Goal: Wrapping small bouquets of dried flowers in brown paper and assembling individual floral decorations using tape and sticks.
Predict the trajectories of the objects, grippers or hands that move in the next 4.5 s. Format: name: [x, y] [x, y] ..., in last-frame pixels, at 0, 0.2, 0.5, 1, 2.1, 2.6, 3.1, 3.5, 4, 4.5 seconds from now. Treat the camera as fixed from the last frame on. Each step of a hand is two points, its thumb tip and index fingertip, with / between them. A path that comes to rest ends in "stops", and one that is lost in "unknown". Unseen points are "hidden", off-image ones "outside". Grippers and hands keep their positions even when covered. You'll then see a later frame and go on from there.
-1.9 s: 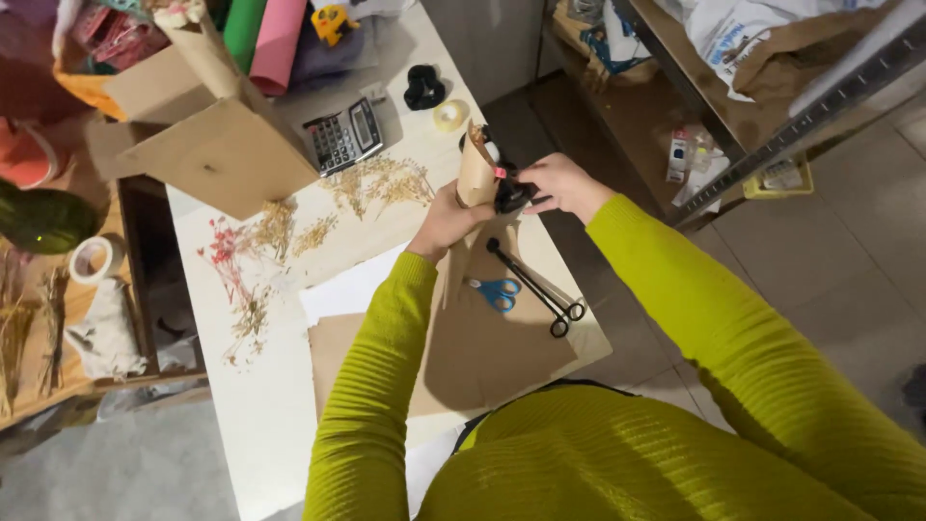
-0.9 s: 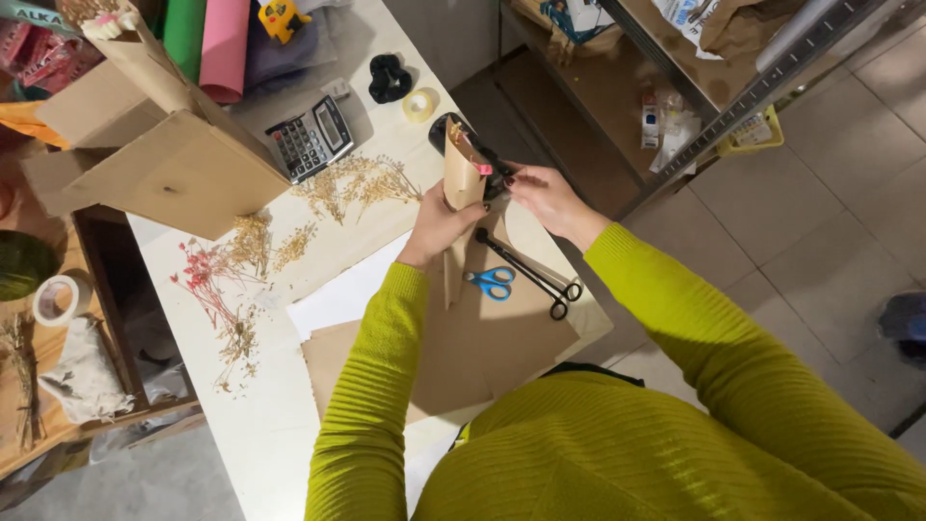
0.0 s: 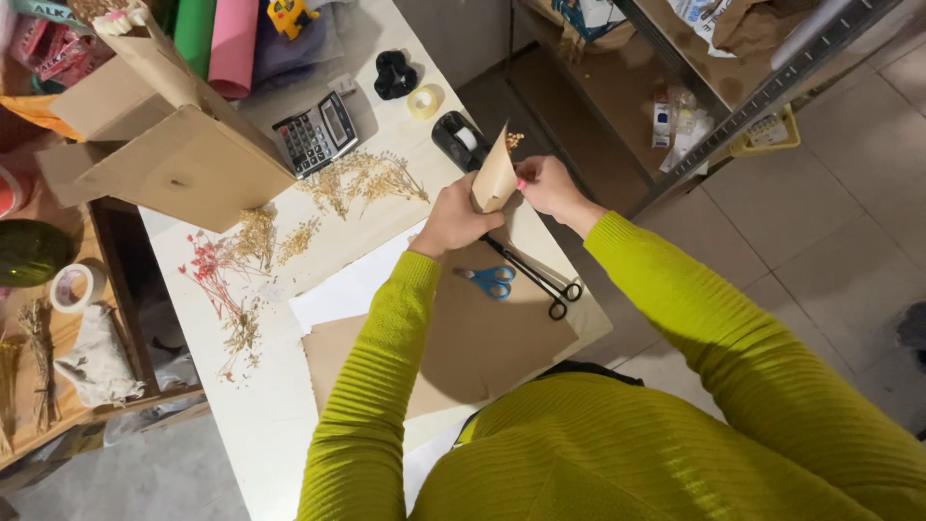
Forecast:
brown paper cone bouquet with pink flower: [489, 188] [495, 187] [479, 184] [372, 222] [325, 312] [327, 308] [327, 287] [311, 316] [395, 356] [403, 352]
piece of clear tape: hidden hidden [524, 173] [444, 269] [289, 292] [279, 306] hidden hidden hidden hidden
left hand: [501, 217]/[493, 180] [502, 216]/[493, 183] [494, 212]/[492, 180] [393, 221]/[381, 198] [348, 312]/[346, 251] [367, 315]/[348, 242] [399, 298]/[336, 239] [375, 346]/[350, 276] [426, 386]/[377, 327] [423, 384]/[379, 322]
right hand: [513, 178]/[511, 176] [519, 180]/[514, 178] [532, 178]/[526, 170] [453, 289]/[472, 208] [310, 312]/[320, 309] [307, 307]/[287, 295] [278, 258]/[122, 166] [420, 346]/[392, 284] [420, 365]/[404, 329] [417, 372]/[395, 349]

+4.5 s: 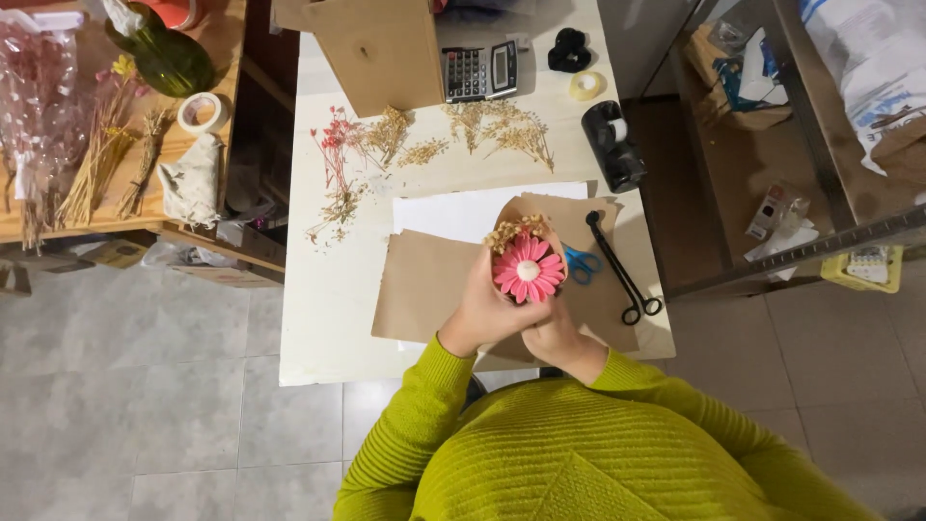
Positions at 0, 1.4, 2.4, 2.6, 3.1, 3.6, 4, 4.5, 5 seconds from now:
brown paper cone bouquet with pink flower: [527, 272] [532, 193] outside outside outside outside outside outside outside
left hand: [551, 298]/[533, 230] [524, 275]/[507, 219] [340, 29]/outside [356, 54]/[367, 38] [360, 60]/[367, 34] [362, 65]/[367, 36] [364, 66]/[366, 29] [298, 150]/[290, 135] [339, 299]/[340, 293]
right hand: [516, 301]/[509, 272] [535, 217]/[528, 131] outside outside outside [358, 9]/outside [369, 13]/outside [577, 191]/[579, 158] [626, 278]/[628, 262]

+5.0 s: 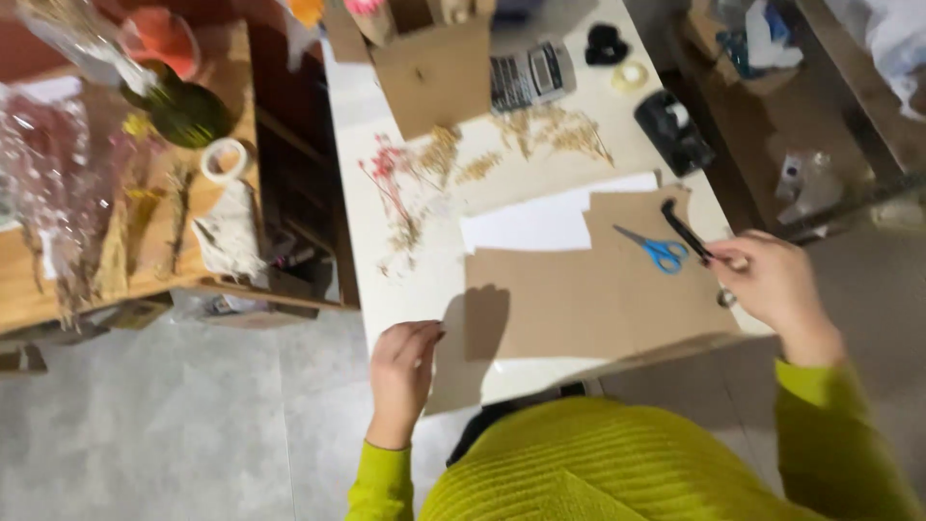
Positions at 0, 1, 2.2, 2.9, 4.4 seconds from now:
brown paper sheet: [538, 304] [539, 303] [537, 310] [494, 314] [535, 293]
left hand: [428, 334]/[431, 328] [530, 376]/[535, 354] [527, 367]/[524, 346] [423, 317]/[430, 298] [478, 279]/[458, 249]
right hand: [712, 263]/[710, 246] [573, 265]/[576, 241] [585, 313]/[580, 302] [615, 334]/[582, 276] [576, 356]/[569, 325]

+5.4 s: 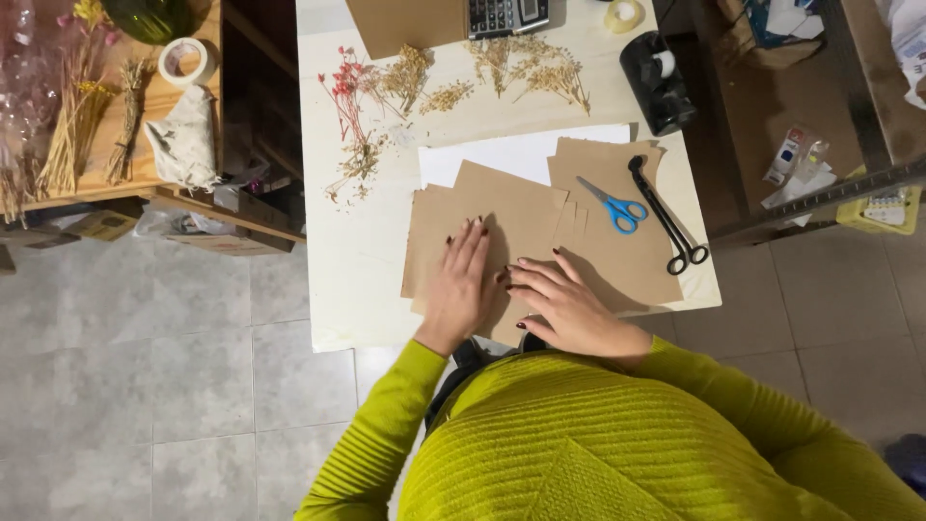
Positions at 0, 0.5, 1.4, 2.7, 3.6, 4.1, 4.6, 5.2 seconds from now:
single red dried flower stem: hidden hidden hidden [416, 149] [435, 72] [403, 33] [410, 60] [410, 60]
left hand: [496, 270]/[483, 233] [504, 283]/[484, 237] [393, 108]/[389, 75] [379, 199]/[376, 177] [412, 205]/[401, 176] [368, 118]/[372, 110] [401, 95]/[401, 100] [403, 105]/[401, 100]
right hand: [521, 325]/[513, 294] [632, 170]/[628, 156] [447, 111]/[435, 101] [484, 241]/[486, 240] [489, 129]/[500, 134] [443, 110]/[449, 111] [423, 104]/[426, 108] [462, 91]/[465, 93]

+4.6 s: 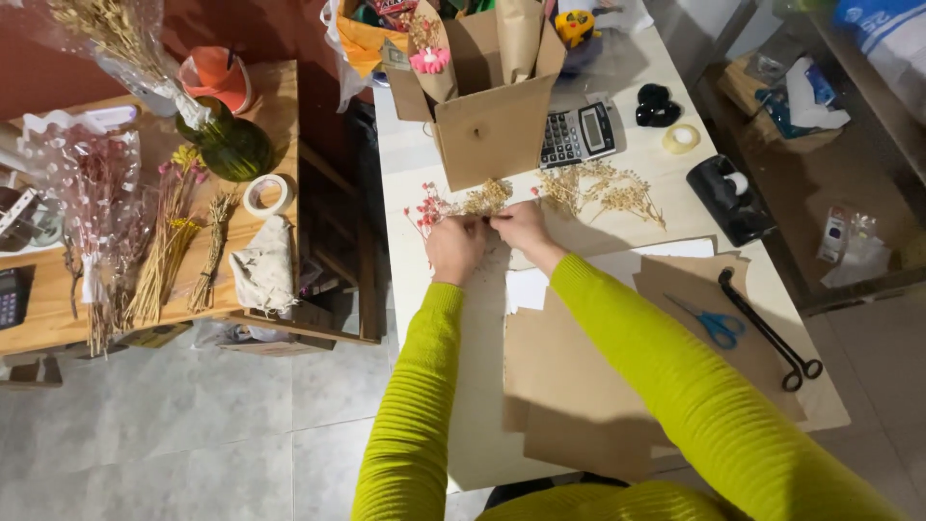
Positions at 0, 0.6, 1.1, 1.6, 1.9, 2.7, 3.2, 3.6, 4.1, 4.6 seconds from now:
single red dried flower stem: [537, 198] [537, 198] [537, 198] [537, 198] [537, 198] [537, 198] [537, 198] [543, 214] [561, 285] [569, 306]
small beige dried flower sprig: [480, 214] [484, 214] [538, 222] [562, 273] [565, 302] [566, 305] stops
left hand: [479, 217]/[476, 220] [480, 226]/[477, 220] [524, 241]/[521, 229] [529, 311]/[522, 290] [567, 370]/[565, 342] [579, 369]/[564, 326] [556, 365]/[549, 334] [536, 365]/[531, 341] [524, 264]/[525, 251] [535, 288]/[535, 281]
right hand: [491, 218]/[493, 221] [534, 209]/[535, 209] [535, 227]/[534, 223] [567, 286]/[565, 282] [564, 312]/[561, 306] [560, 307]/[566, 303] [551, 240]/[557, 237] [533, 225]/[546, 223] [546, 281]/[544, 271] [548, 303]/[543, 296]

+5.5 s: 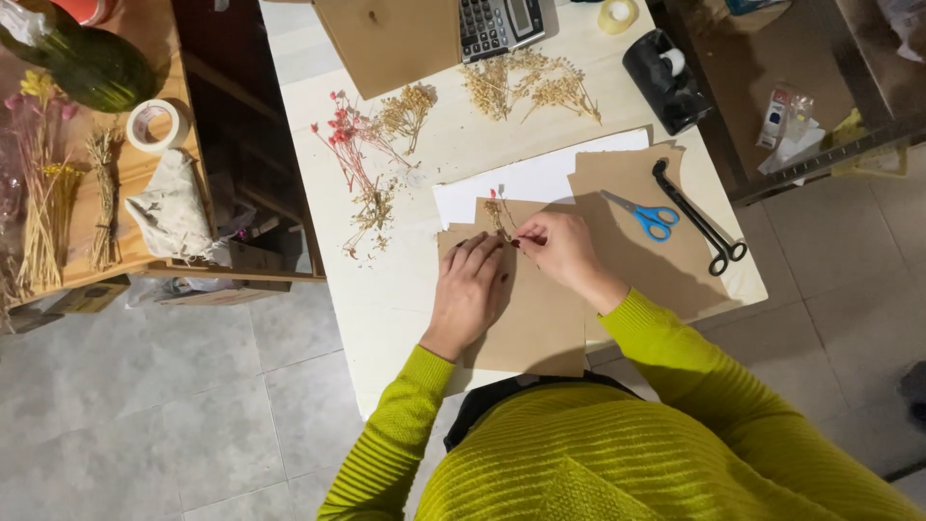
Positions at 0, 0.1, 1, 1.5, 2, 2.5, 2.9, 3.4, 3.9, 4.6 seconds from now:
single red dried flower stem: [509, 217] [509, 216] [511, 235] [512, 235] [513, 235] [518, 243] stops
piece of clear tape: hidden hidden hidden hidden hidden hidden hidden [667, 85] [691, 105] [837, 128]
left hand: [501, 275]/[501, 247] [505, 278]/[505, 249] [516, 284]/[508, 248] [522, 287]/[516, 246] [525, 285]/[513, 244] [528, 291]/[513, 248] [568, 274]/[567, 232] [697, 135]/[693, 109] [687, 133]/[684, 116] [682, 146]/[699, 119]
right hand: [521, 241]/[519, 234] [522, 240]/[519, 233] [527, 255]/[524, 248] [526, 257]/[526, 248] [525, 251]/[521, 244] [540, 247]/[538, 234] [729, 147]/[725, 132] [674, 86]/[676, 87] [703, 118]/[705, 123] [829, 131]/[836, 138]

